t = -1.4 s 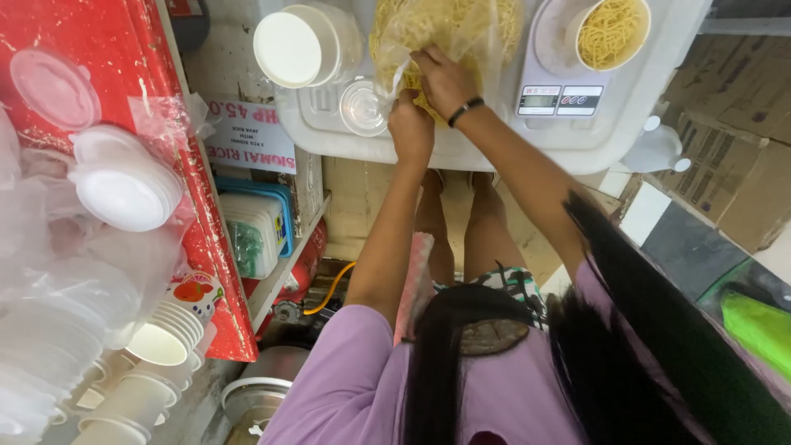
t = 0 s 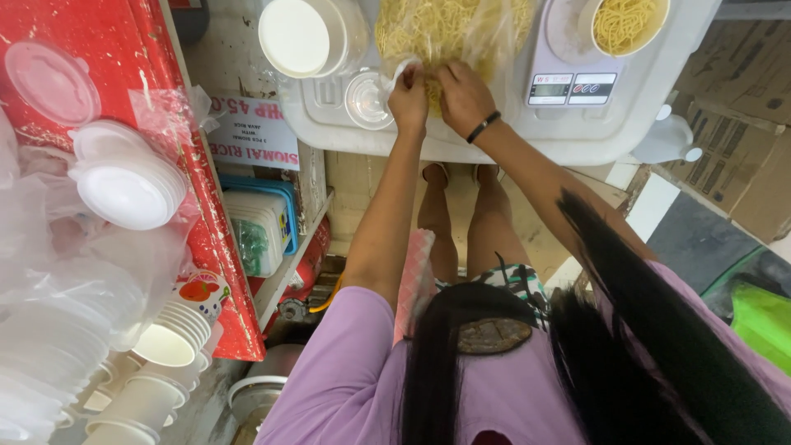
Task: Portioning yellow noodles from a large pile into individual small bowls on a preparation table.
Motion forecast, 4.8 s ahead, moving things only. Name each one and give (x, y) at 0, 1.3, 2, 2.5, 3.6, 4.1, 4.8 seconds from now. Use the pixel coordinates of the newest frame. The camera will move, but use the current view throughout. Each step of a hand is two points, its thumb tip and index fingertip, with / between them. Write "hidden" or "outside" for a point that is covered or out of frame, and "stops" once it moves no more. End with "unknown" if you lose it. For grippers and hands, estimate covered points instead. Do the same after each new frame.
small pinch of yellow noodles: hidden (454, 123) (626, 31) (662, 19) (724, 37) outside hidden
left hand: (419, 68)/(417, 68) (425, 84)/(435, 80) (420, 76)/(418, 74) (490, 77)/(469, 60) (622, 47)/(628, 49) (597, 50)/(602, 15) (447, 50)/(455, 12)
right hand: (446, 87)/(431, 73) (462, 120)/(462, 126) (630, 17)/(637, 24) (678, 13)/(672, 26) (766, 22)/(744, 32) outside (443, 137)/(437, 112)

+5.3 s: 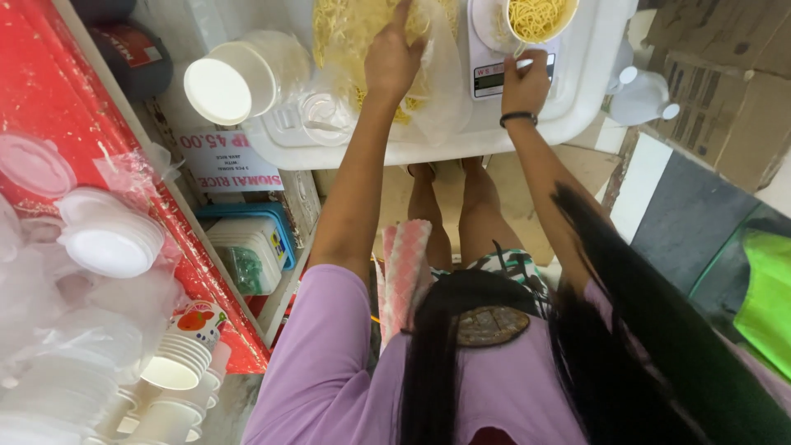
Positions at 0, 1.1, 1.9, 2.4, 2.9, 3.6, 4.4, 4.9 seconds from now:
white paper bowl: (539, 15) (539, 15) (539, 15) outside (402, 272) outside outside (218, 443)
left hand: (420, 40)/(407, 0) (393, 55)/(394, 50) (367, 118)/(365, 104) (365, 199)/(358, 187) (390, 253)/(370, 208) (202, 437)/(225, 386) (208, 423)/(223, 384) (217, 411)/(228, 371)
right hand: (509, 56)/(520, 61) (492, 81)/(492, 85) (433, 95)/(424, 90) outside (436, 203)/(430, 188) outside (132, 188)/(134, 184) unknown

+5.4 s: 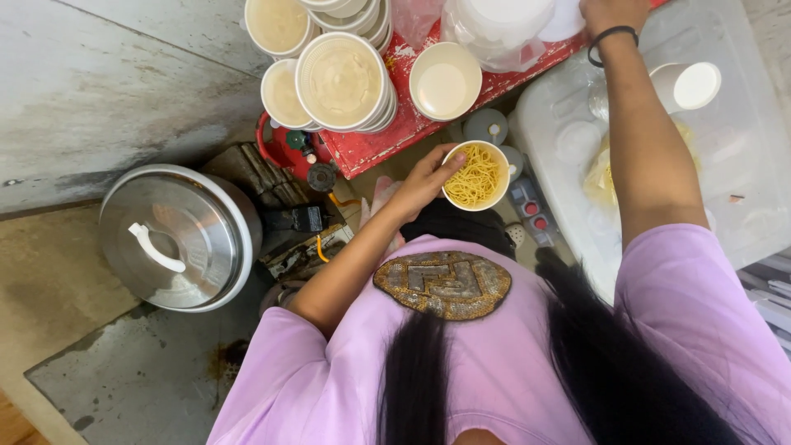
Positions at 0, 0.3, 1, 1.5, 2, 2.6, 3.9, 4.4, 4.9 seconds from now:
white paper bowl: (475, 176) (473, 176) (469, 175) (483, 185) (520, 233) (505, 244) (511, 197) (523, 198) (521, 211)
translucent round plastic lid: hidden hidden hidden hidden (545, 149) (526, 160) (520, 198) (518, 194) (516, 212)
translucent round plastic lid: hidden hidden hidden hidden (541, 148) (527, 165) (483, 123) (494, 114) (507, 118)
left hand: (462, 154)/(464, 146) (462, 154)/(461, 146) (460, 153)/(458, 146) (475, 162)/(473, 147) (508, 204)/(540, 171) (494, 210)/(519, 178) (488, 175)/(483, 134) (475, 178)/(490, 137) (493, 205)/(493, 140)
right hand: outside outside/(636, 1) unknown

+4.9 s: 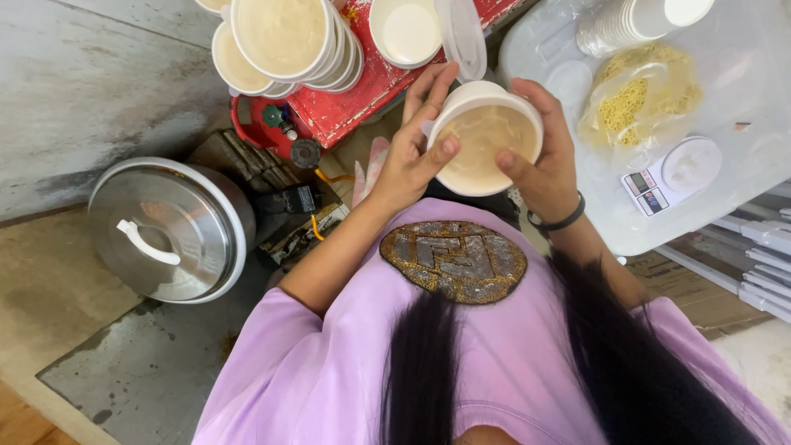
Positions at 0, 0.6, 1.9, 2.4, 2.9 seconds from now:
white paper bowl: (486, 140) (494, 173) (490, 203) (494, 174) (488, 193)
translucent round plastic lid: (486, 147) (496, 190) (491, 219) (495, 181) (491, 215)
translucent round plastic lid: (462, 37) (485, 58) (497, 90) (464, 73) (472, 83)
left hand: (457, 139)/(454, 68) (466, 185)/(480, 104) (485, 227)/(483, 121) (470, 191)/(447, 86) (474, 242)/(460, 121)
right hand: (499, 155)/(516, 87) (525, 156)/(528, 124) (496, 181)/(516, 131) (495, 222)/(540, 132) (531, 193)/(545, 129)

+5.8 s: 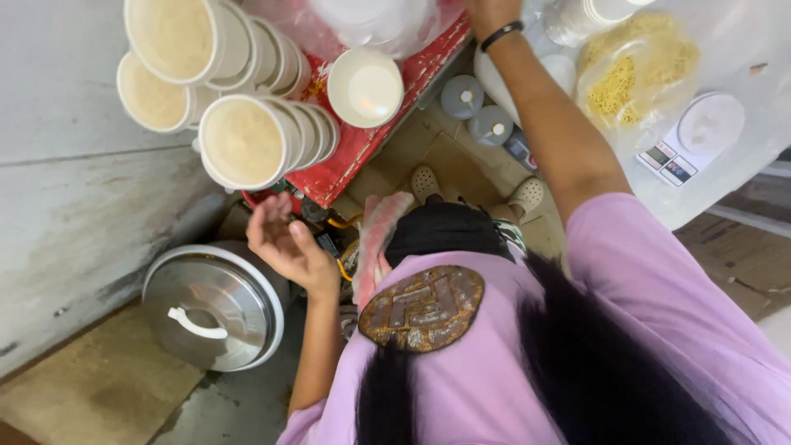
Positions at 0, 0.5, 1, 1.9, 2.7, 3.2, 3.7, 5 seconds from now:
white paper bowl: hidden hidden hidden (533, 169) (546, 173) (552, 174) (624, 113) (589, 150)
clear plastic bag of yellow noodles: (637, 74) (637, 74) (637, 74) (633, 93) (617, 95) (660, 80) (631, 87) (669, 75)
stack of upside-down white paper bowls: (591, 15) hidden hidden (615, 3) stops
left hand: (292, 223)/(254, 209) (375, 206)/(344, 188) (595, 137)/(584, 113) (533, 154)/(519, 154) (550, 153)/(545, 153) (556, 154)/(551, 152) (626, 95)/(623, 102) (603, 121)/(579, 139)

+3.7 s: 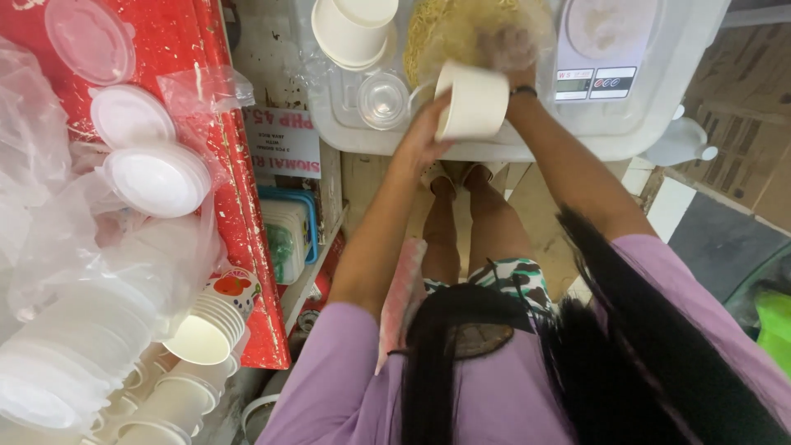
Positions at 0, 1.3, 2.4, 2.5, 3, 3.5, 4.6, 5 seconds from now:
white paper bowl: (471, 103) (453, 182) (453, 163) (458, 154) (445, 127) (460, 123) (480, 135) (507, 150)
handful of yellow noodles: hidden (493, 55) (494, 62) (499, 67) (544, 99) (664, 202) (480, 138) (499, 157)
left hand: (453, 93)/(466, 86) (435, 159)/(445, 163) (424, 151)/(437, 140) (425, 141)/(438, 130) (412, 121)/(415, 110) (422, 117)/(430, 99) (455, 125)/(444, 97) (475, 129)/(484, 99)
right hand: (490, 62)/(483, 32) (499, 57)/(495, 45) (499, 70)/(500, 51) (509, 71)/(512, 54) (574, 101)/(579, 87) (717, 226)/(752, 188) (530, 141)/(534, 136) (494, 163)/(496, 136)

